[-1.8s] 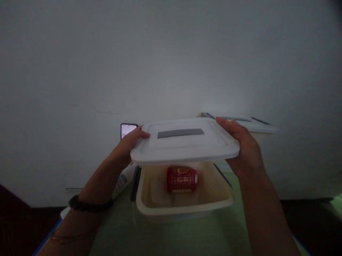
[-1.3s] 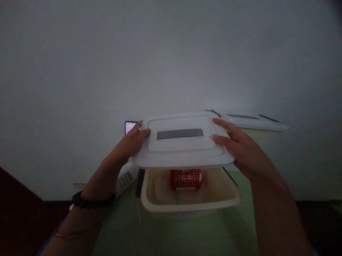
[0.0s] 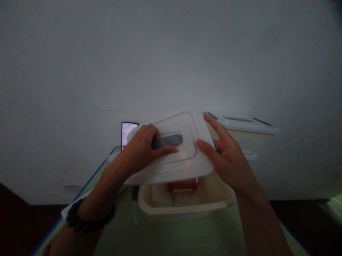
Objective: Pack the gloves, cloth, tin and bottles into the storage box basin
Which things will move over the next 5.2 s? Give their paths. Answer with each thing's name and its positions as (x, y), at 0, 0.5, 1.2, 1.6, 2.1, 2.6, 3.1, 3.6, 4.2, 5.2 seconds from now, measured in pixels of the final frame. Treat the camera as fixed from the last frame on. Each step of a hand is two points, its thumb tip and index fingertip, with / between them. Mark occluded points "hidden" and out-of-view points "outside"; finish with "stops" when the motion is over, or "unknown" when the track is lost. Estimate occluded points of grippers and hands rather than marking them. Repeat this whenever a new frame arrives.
white lid with grey handle: (169, 145) (170, 146) (188, 146) (182, 138) (184, 140) (186, 173) (186, 178) (184, 179) (184, 177) (178, 172)
left hand: (175, 150)/(157, 143) (177, 147)/(164, 140) (146, 130)/(155, 122) (153, 149)/(158, 146) (159, 151)/(162, 145) (152, 155)/(160, 154) (171, 157)/(167, 151) (171, 157)/(167, 152) (185, 171)/(181, 155) (168, 161)/(166, 150)
right hand: (198, 141)/(203, 118) (199, 144)/(205, 118) (233, 135)/(227, 128) (226, 131)/(216, 141) (227, 132)/(217, 152) (217, 154)/(212, 152) (215, 162)/(214, 167) (212, 165)/(217, 174) (192, 158)/(191, 154) (186, 157)/(189, 150)

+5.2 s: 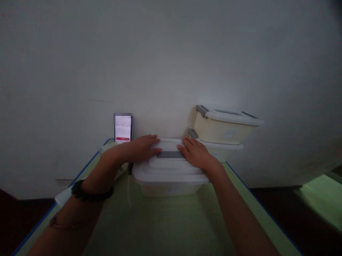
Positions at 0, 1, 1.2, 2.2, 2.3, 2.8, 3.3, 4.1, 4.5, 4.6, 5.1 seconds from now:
left hand: (161, 150)/(159, 141) (145, 149)/(145, 139) (144, 145)/(142, 139) (152, 144)/(145, 146) (151, 145)/(145, 147) (149, 140)/(145, 135) (140, 148)/(147, 139) (144, 147)/(148, 139) (153, 145)/(151, 137) (161, 146)/(158, 137) (166, 148)/(161, 139)
right hand: (179, 147)/(182, 141) (173, 152)/(178, 140) (173, 152)/(178, 140) unknown

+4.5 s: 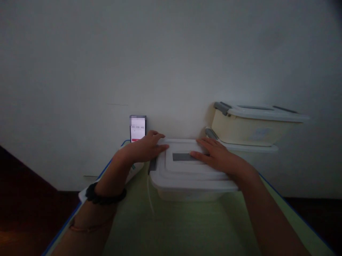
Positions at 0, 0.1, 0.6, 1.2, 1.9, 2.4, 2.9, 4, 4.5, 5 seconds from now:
left hand: (169, 146)/(166, 138) (177, 148)/(173, 138) (182, 150)/(177, 140) (192, 164)/(195, 156) (194, 160)/(195, 155) (193, 157)/(191, 153) (193, 159)/(190, 153) (194, 158)/(191, 152) (194, 159)/(191, 153) (180, 169)/(177, 142)
right hand: (191, 154)/(196, 141) (192, 154)/(197, 141) (227, 154)/(226, 157) (222, 159)/(221, 163) (220, 153)/(221, 162) (227, 153)/(226, 162) (226, 154)/(218, 157) (222, 152)/(217, 156) (220, 152)/(218, 158) (200, 156)/(199, 155)

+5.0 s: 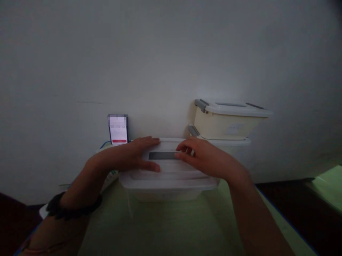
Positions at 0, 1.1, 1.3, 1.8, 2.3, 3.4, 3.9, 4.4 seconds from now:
white lid with grey handle: (168, 161) (169, 161) (170, 160) (169, 160) (172, 160) (182, 163) (219, 172) (217, 169)
cream storage box basin: (167, 195) (167, 195) (167, 195) (167, 195) (167, 195) (179, 203) (225, 209) (226, 205)
left hand: (159, 168)/(158, 142) (162, 178)/(161, 143) unknown
right hand: (178, 154)/(178, 153) (170, 144)/(174, 154) (169, 148)/(173, 155) (170, 147)/(175, 154) (179, 154)/(180, 148) (209, 148)/(211, 151) (239, 153)/(240, 160) (235, 149)/(231, 153)

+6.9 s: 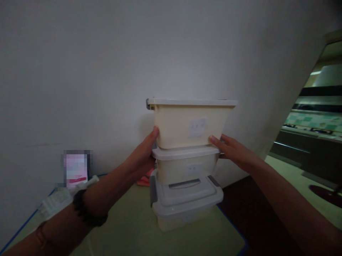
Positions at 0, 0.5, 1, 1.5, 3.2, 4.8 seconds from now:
white lid with grey handle: (186, 192) (186, 192) (190, 198) (191, 189) (176, 162) (169, 159)
cream storage box basin: (187, 218) (187, 218) (186, 212) (184, 202) (176, 168) (171, 172)
cream lidded box with label: (191, 122) (198, 132) (199, 129) (198, 126) (179, 120) (152, 121)
cream lidded box with label: (187, 165) (190, 173) (192, 174) (192, 166) (177, 146) (171, 146)
left hand: (158, 127)/(171, 129) (171, 186)/(152, 157) (176, 193)/(157, 163) (177, 184)/(160, 158) (165, 155)/(155, 144) unknown
right hand: (209, 138)/(203, 138) (230, 148)/(215, 147) (230, 160)/(211, 156) (219, 157)/(211, 159) (194, 142)/(194, 141) (200, 108)/(179, 103)

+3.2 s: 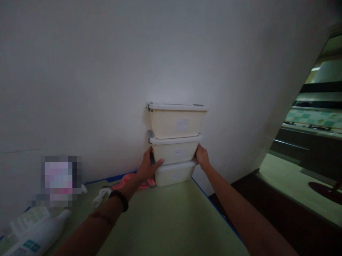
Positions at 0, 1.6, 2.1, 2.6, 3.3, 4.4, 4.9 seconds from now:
white lid with grey handle: (175, 165) (166, 169) stops
cream storage box basin: (175, 175) (169, 181) stops
cream lidded box with label: (177, 119) (146, 121) (121, 155) (95, 163) (116, 192) (121, 211) (118, 216)
cream lidded box with label: (176, 149) (169, 150) stops
right hand: (195, 144)/(195, 142) (204, 104)/(177, 99) (159, 159)/(145, 149) (161, 149)/(144, 143) (157, 156)/(161, 180) (148, 182)/(152, 177) (121, 208)/(125, 188)

